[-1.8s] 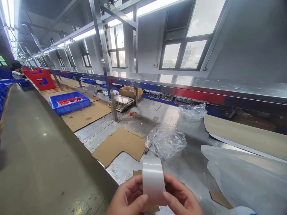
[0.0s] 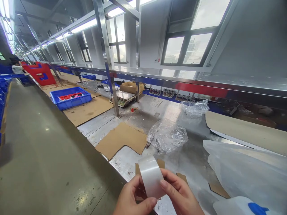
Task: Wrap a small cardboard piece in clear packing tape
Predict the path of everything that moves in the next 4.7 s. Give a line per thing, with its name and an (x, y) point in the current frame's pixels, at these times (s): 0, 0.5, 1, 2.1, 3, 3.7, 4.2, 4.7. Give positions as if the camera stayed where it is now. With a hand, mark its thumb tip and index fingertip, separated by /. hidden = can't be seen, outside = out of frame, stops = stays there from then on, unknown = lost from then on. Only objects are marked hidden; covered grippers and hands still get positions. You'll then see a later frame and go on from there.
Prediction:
roll of clear packing tape: (152, 178) (153, 179) (152, 177) (149, 177) (149, 180) (140, 197) (142, 209) (143, 206)
left hand: (156, 197)/(154, 180) (155, 195)/(155, 178) (156, 198)/(156, 180) (155, 193)/(152, 182) (145, 183)/(148, 184) (135, 170)/(129, 190) (139, 182)/(132, 201) (137, 183)/(133, 204)
right hand: (161, 179)/(152, 170) (162, 180)/(153, 166) (160, 175)/(152, 170) (159, 174)/(151, 167) (160, 166)/(155, 179) (149, 194)/(142, 171) (149, 194)/(142, 196) (147, 195)/(142, 196)

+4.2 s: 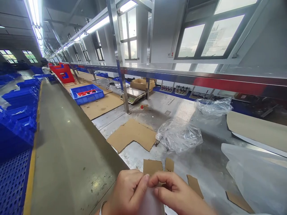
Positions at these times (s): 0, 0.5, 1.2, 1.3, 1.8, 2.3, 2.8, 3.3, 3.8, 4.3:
roll of clear packing tape: (150, 202) (150, 199) (139, 186) (137, 182) (136, 167) (137, 163) (139, 162) (139, 162) (142, 163) (153, 190)
left hand: (147, 176)/(139, 193) (145, 177)/(141, 196) (137, 179)/(138, 193) (137, 178)/(137, 194) (145, 172)/(144, 189) (144, 166)/(142, 182) (148, 168)/(147, 182) (147, 167)/(148, 180) (151, 167)/(149, 183) (147, 163)/(140, 179)
right hand: (157, 189)/(149, 190) (155, 190)/(149, 190) (159, 186)/(155, 179) (158, 186)/(159, 189) (156, 176)/(157, 184) (158, 169)/(159, 175) (158, 172)/(158, 178) (158, 172)/(156, 178) (160, 174)/(161, 177) (160, 180)/(159, 177)

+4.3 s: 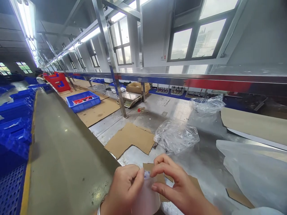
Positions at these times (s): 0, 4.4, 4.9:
left hand: (141, 167)/(134, 184) (154, 139)/(152, 142) (152, 150)/(149, 152)

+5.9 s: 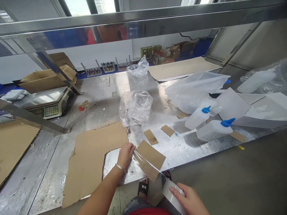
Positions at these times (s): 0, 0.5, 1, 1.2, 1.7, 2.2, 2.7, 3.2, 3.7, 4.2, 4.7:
roll of clear packing tape: (174, 196) (174, 195) (175, 195) (174, 195) (174, 195) (174, 195) (174, 195) (173, 194) (170, 191) (171, 198) (174, 202)
right hand: (171, 186)/(180, 196) (170, 185)/(179, 196) (170, 185)/(179, 195) (170, 184)/(180, 194) (170, 184)/(180, 194) (169, 184)/(180, 194) (169, 183)/(179, 193) (169, 183)/(179, 192) (168, 184)/(171, 183) (164, 182)/(162, 178) (168, 184)/(162, 180)

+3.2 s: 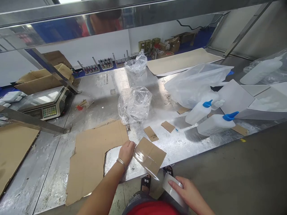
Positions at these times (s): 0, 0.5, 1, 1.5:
roll of clear packing tape: (174, 190) (170, 187) (172, 194) (175, 198)
right hand: (170, 179)/(180, 188) (169, 180)/(172, 179) (165, 178)/(163, 174) (168, 180)/(163, 176)

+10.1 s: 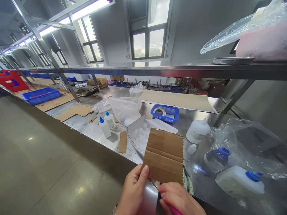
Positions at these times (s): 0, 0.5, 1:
small square cardboard piece: (164, 156) (171, 161) (167, 162)
left hand: (148, 167)/(150, 178) (149, 171)/(151, 182) (149, 165)/(157, 168)

